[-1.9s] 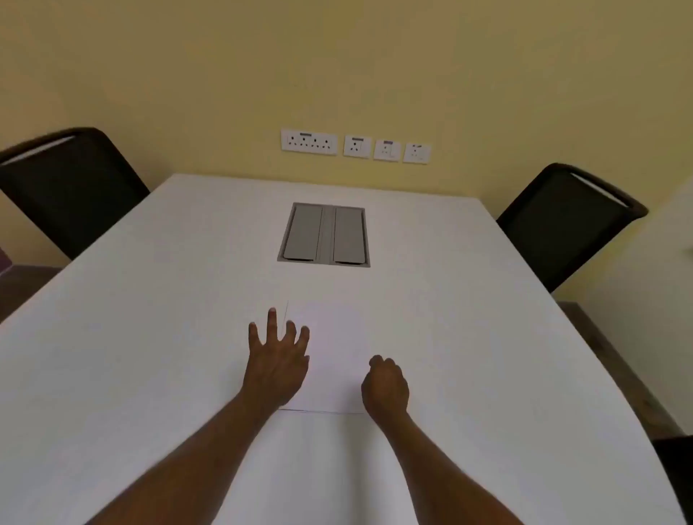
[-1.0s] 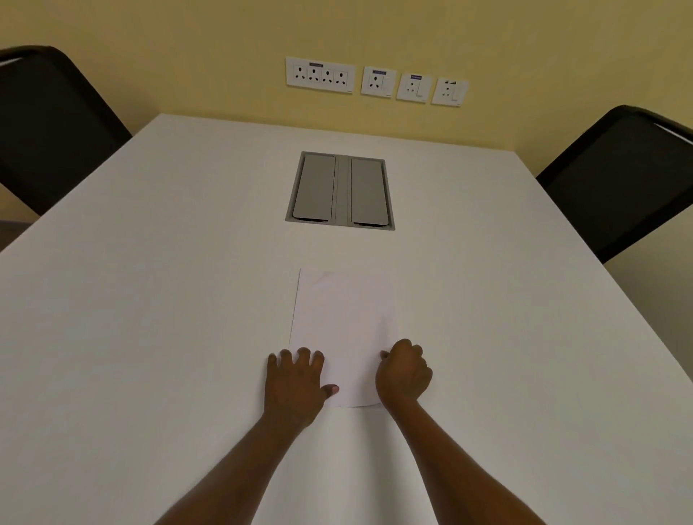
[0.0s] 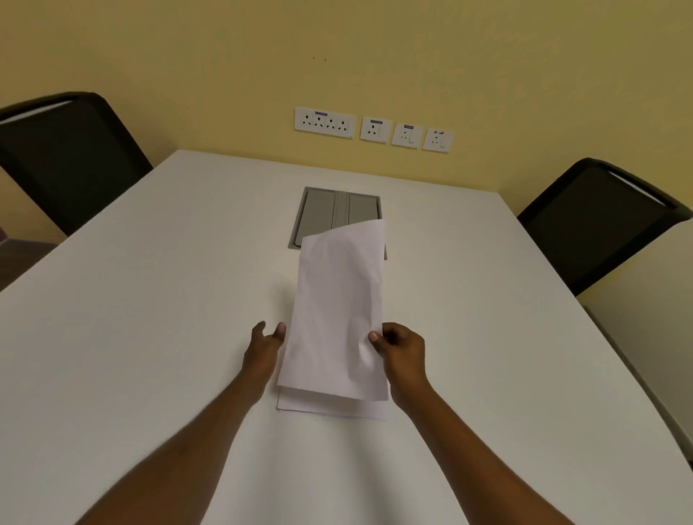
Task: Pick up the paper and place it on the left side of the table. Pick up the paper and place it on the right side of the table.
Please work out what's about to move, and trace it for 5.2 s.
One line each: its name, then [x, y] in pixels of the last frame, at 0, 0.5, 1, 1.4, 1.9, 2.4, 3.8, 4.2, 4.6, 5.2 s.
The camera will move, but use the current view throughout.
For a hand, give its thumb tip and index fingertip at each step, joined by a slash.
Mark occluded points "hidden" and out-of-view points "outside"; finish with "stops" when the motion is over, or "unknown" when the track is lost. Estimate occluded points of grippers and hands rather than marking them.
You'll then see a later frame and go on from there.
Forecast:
white paper sheet: [338, 314] [296, 311] outside hidden hidden hidden outside outside [87, 79] [183, 169]
left hand: [281, 324]/[264, 322] [225, 319]/[231, 319] unknown
right hand: [371, 337]/[369, 336] [365, 352]/[365, 350] outside unknown

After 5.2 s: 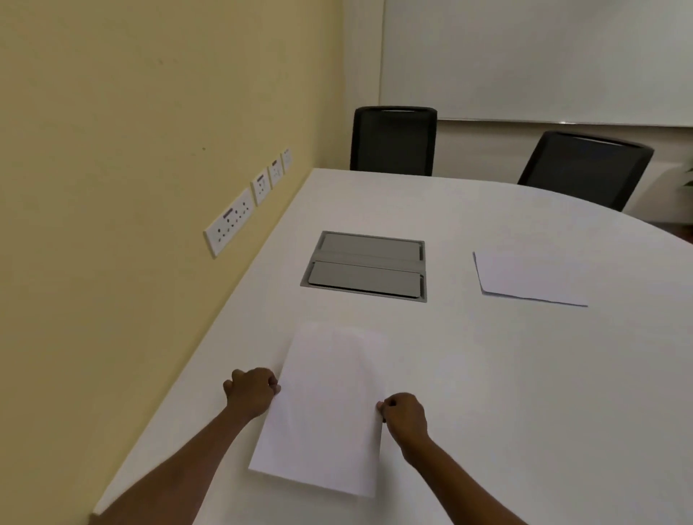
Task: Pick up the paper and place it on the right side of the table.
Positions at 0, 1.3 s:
white paper sheet: [328, 403] [329, 418]
left hand: [274, 383]/[271, 390] [296, 405]/[282, 397]

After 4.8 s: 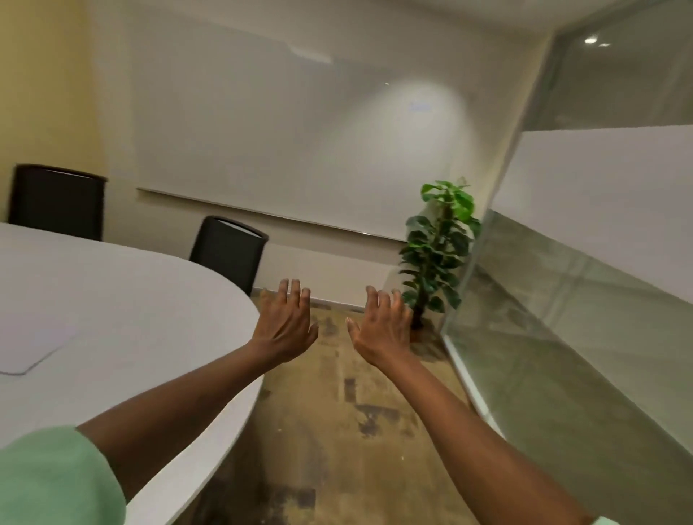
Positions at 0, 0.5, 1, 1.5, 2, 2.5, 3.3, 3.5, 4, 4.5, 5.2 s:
white paper sheet: [27, 343] [27, 343] [27, 343] [27, 343] [27, 343] [27, 343] [13, 343] [14, 342] [9, 346] [7, 348] outside
left hand: [318, 323]/[300, 294] [243, 277]/[218, 260] [159, 286]/[122, 282] [84, 322]/[48, 323] [19, 342]/outside [30, 365]/[7, 360] [27, 360]/[5, 360] [29, 361]/[6, 362] [31, 366]/[8, 365] [34, 368]/[9, 367] outside
right hand: [347, 318]/[371, 289] [263, 263]/[273, 243] [184, 261]/[181, 245] [92, 290]/[89, 284] [46, 306]/[52, 307] [45, 311]/[47, 311] [41, 313]/[42, 315] [41, 310]/[44, 312] [62, 325]/[55, 323] [40, 326]/[43, 327] [37, 301]/[35, 303]

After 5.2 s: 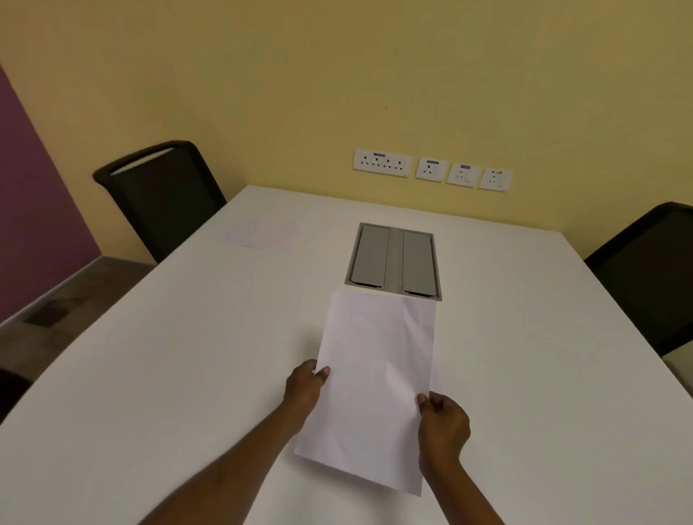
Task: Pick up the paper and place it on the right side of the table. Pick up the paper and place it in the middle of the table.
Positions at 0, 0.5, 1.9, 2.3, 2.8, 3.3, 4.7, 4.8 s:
white paper sheet: [372, 384] [288, 415] [138, 463] [142, 465] [145, 463] [139, 454] stops
left hand: [325, 366]/[324, 367] [237, 381]/[234, 394] [138, 397]/[142, 398] [136, 406]/[140, 399] [138, 403]/[139, 374] [111, 477]/[126, 420] outside outside
right hand: [423, 399]/[421, 397] [352, 460]/[360, 482] [124, 519]/outside [121, 521]/outside outside outside/[140, 504] outside outside

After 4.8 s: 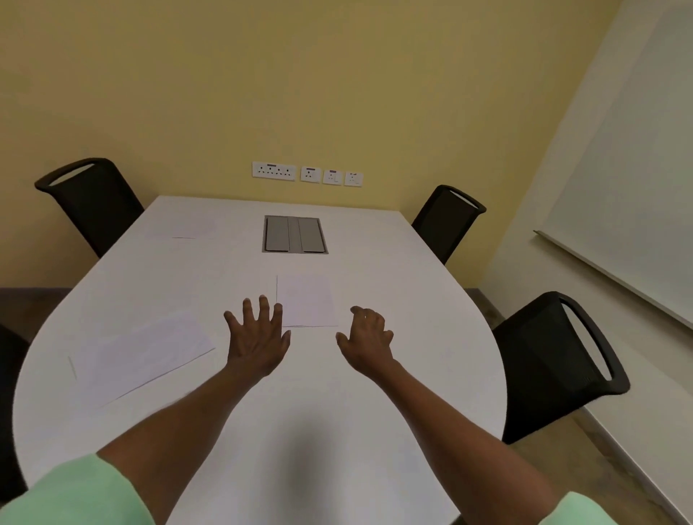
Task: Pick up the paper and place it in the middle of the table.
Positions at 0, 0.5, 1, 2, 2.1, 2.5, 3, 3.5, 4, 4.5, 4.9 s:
white paper sheet: [305, 299] [305, 299] [305, 299] [304, 305] [305, 305] [309, 298] [328, 296] [377, 295] [429, 307] [429, 336] [423, 356]
left hand: [284, 339]/[269, 314] [298, 308]/[283, 303] [297, 315]/[289, 306] [302, 323]/[295, 316] [302, 324]/[294, 317] [288, 294]/[274, 291] [304, 286]/[303, 290] [369, 312]/[362, 314] [434, 328]/[429, 334] [435, 347]/[423, 353] [426, 363]/[415, 367]
right hand: [341, 333]/[356, 310] [341, 305]/[347, 294] [338, 295]/[339, 294] [325, 295]/[328, 296] [325, 296]/[327, 298] [332, 294]/[334, 293] [360, 288]/[363, 291] [418, 278]/[415, 281] [470, 281]/[468, 281] [459, 301]/[458, 304] [451, 322]/[449, 326]

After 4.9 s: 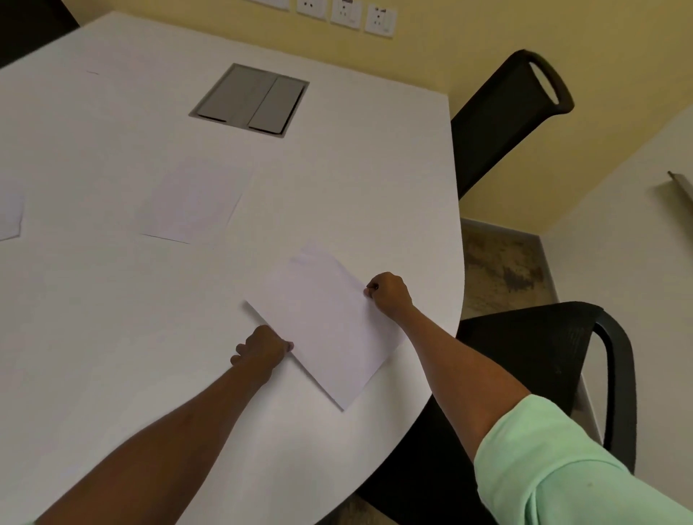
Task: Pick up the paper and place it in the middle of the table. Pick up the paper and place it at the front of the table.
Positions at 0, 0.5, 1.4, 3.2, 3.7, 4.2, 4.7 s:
white paper sheet: [328, 324] [329, 332] [356, 322] stops
white paper sheet: [195, 201] [195, 201] [195, 201] [192, 205] [174, 185] [255, 223] hidden
left hand: [293, 346]/[275, 345] [291, 346]/[278, 342] [207, 288]/[198, 297] [146, 185]/[143, 185] [123, 160]/[115, 157] [176, 183]/[152, 181] unknown
right hand: [376, 294]/[372, 299] [371, 296]/[371, 302] [336, 258]/[346, 270] [226, 208]/[227, 205] [211, 190]/[219, 193] [318, 264]/[340, 271] unknown

